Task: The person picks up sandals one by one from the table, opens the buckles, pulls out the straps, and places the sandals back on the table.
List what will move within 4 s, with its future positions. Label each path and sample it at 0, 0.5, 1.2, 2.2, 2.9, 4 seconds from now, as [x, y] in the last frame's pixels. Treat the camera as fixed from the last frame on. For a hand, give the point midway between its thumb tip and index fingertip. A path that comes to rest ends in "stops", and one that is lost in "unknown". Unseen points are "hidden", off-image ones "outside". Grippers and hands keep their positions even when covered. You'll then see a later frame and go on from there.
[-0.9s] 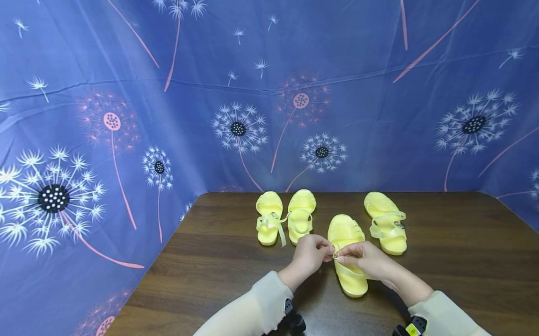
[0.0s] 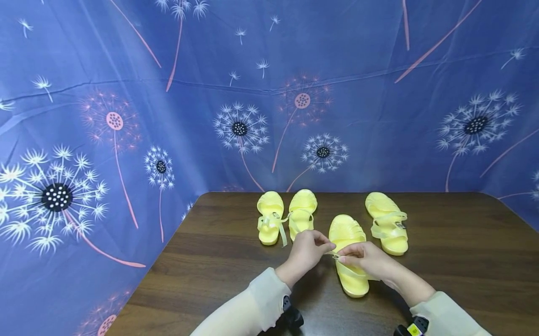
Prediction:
left hand: [339, 248] [346, 257] [348, 262] stops
right hand: [344, 261] [345, 262] [349, 260] [350, 256] [350, 254] [353, 248]

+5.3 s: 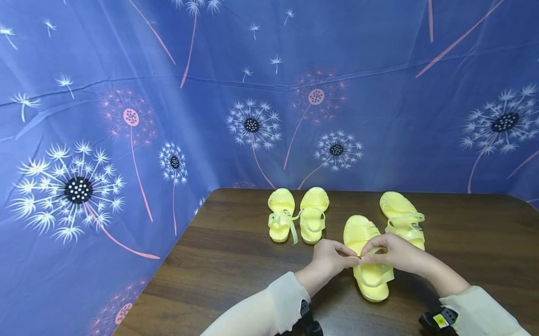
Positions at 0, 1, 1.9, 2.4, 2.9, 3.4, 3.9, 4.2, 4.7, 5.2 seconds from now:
right hand: [368, 262] [370, 258] [371, 256] [374, 256] [376, 254] [376, 253] [371, 247] [363, 256] [364, 262] [368, 259]

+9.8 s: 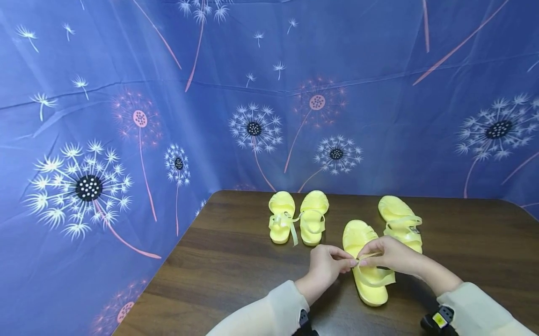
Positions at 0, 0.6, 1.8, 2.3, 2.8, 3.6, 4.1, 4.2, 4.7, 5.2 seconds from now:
right hand: [365, 265] [363, 267] [362, 259] [364, 258] [374, 263] [379, 260] [383, 256] [387, 255] [385, 237] [392, 236]

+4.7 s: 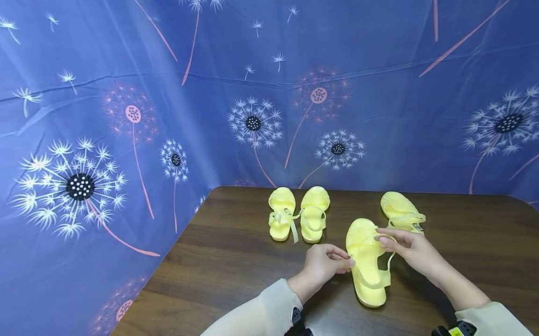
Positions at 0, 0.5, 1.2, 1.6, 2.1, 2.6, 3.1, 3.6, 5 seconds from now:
yellow sandal: [366, 262] [367, 262] [368, 262] [367, 262] [367, 262] [364, 259] [363, 252] [362, 244] [360, 232]
left hand: [359, 263] [360, 264] [359, 262] [359, 263] [362, 270] [362, 269] [363, 262] [363, 254] [361, 239]
right hand: [388, 236] [396, 235] [404, 254] [393, 267] [390, 277] [385, 274] [382, 266] [382, 258] [381, 242]

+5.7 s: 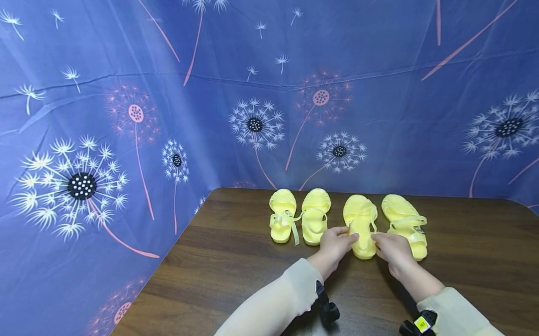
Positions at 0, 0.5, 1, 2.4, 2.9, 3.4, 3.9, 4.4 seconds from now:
left hand: [363, 233] [363, 232] [359, 229] [335, 212] [320, 215] [314, 217] [313, 222] [313, 225]
right hand: [383, 235] [383, 232] [388, 229] [350, 214] [336, 216] [332, 220] stops

